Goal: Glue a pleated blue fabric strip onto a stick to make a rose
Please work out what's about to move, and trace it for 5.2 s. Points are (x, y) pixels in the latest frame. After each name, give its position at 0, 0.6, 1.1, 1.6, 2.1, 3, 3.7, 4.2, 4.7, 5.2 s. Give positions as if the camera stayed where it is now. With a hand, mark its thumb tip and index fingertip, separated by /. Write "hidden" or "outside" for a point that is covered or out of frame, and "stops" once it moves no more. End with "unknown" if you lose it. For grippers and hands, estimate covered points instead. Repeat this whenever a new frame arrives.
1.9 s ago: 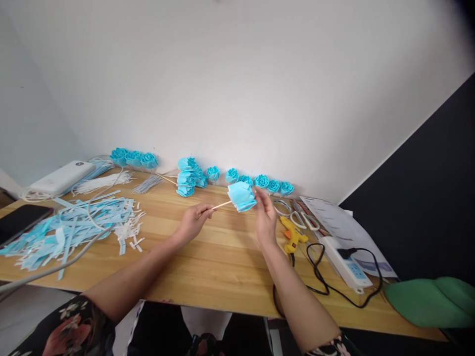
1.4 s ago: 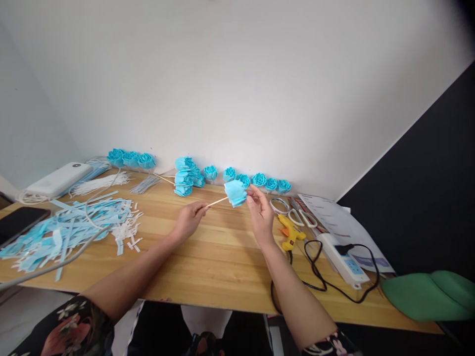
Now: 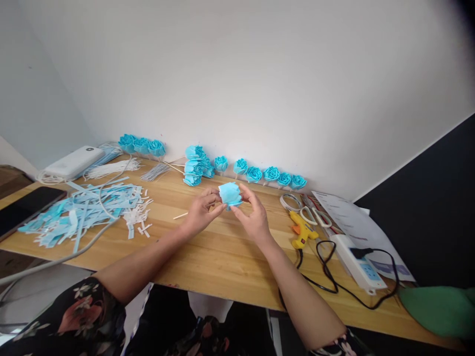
left hand: (227, 204)/(223, 207) (227, 206)/(221, 211) (225, 205)/(221, 210) (224, 203)/(219, 209) (228, 207)/(224, 211) (226, 207)/(222, 210) (228, 205)/(223, 211) (223, 201)/(219, 204) (224, 203)/(221, 196) (224, 204)/(218, 201)
right hand: (233, 206)/(239, 185) (234, 204)/(235, 187) (233, 205)/(238, 186) (249, 195)/(252, 182) (234, 204)/(240, 185) (238, 204)/(243, 184) (233, 205)/(236, 187) (243, 199)/(249, 181) (237, 204)/(242, 184) (236, 205)/(243, 185)

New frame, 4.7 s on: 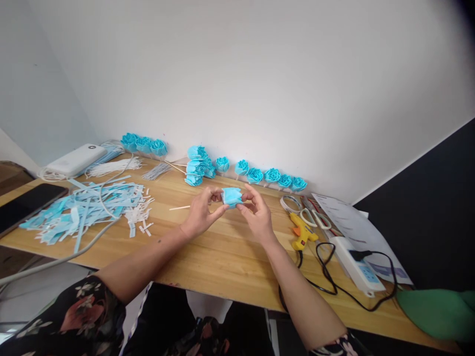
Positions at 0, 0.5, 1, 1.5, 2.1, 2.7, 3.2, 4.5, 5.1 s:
left hand: (226, 204)/(223, 196) (226, 204)/(220, 201) (227, 207)/(221, 203) (225, 205)/(223, 203) (226, 203)/(224, 205) stops
right hand: (238, 204)/(244, 185) (238, 206)/(245, 186) (236, 206)/(245, 184) (233, 206)/(238, 187) (238, 204)/(242, 187) (235, 206)/(236, 189) (246, 198)/(248, 185) (237, 204)/(237, 191) (237, 205)/(239, 188)

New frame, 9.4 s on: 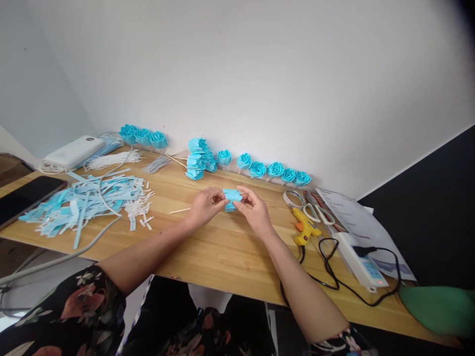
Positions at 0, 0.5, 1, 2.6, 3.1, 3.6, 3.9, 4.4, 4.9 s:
blue fabric rose on a stick: (232, 198) (233, 200) (246, 192) (234, 201) (243, 199) (243, 204) (232, 211) (232, 215) (244, 205)
left hand: (228, 200)/(223, 203) (229, 203)/(224, 208) (219, 198)/(222, 194) (234, 207)/(230, 211) (224, 199)/(231, 194) (239, 229)/(233, 176) (242, 230)/(243, 187) (240, 223)/(245, 205) (234, 215)/(240, 188)
right hand: (234, 202)/(237, 187) (234, 202)/(235, 189) (257, 189)/(258, 180) (230, 210)/(227, 196) (246, 201)/(240, 199) (237, 205)/(235, 199) (231, 209)/(226, 204) (229, 211)/(224, 204) (235, 205)/(233, 198)

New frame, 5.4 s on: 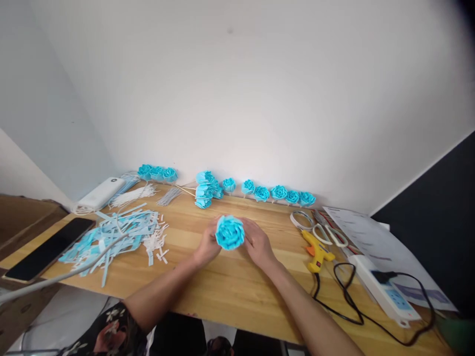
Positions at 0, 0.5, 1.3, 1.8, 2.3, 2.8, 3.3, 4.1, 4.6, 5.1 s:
blue fabric rose on a stick: (230, 232) (189, 157) (199, 166) (194, 164) (192, 160) (190, 160) (195, 165) (199, 167) (198, 166) (199, 189)
left hand: (236, 230)/(239, 228) (182, 166)/(183, 169) (192, 173)/(194, 176) (193, 173)/(192, 175) (189, 170)/(192, 173) (187, 171)/(191, 174) (191, 174)/(193, 176) (193, 176)/(194, 177) (192, 177)/(193, 177) (187, 187)/(190, 179)

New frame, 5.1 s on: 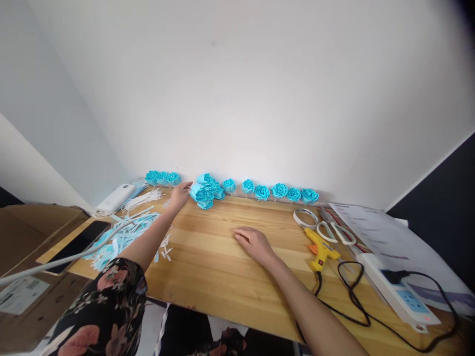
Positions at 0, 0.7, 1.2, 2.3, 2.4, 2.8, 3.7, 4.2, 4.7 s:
blue fabric rose on a stick: (200, 191) (194, 214) (172, 163) (197, 170) stops
left hand: (189, 190)/(191, 183) (192, 207)/(194, 209) (176, 173)/(180, 176) (192, 179)/(193, 179) (194, 180)/(194, 180) (194, 180)/(193, 181) (193, 179)/(193, 179) (186, 181)/(186, 173) (206, 233)/(209, 227)

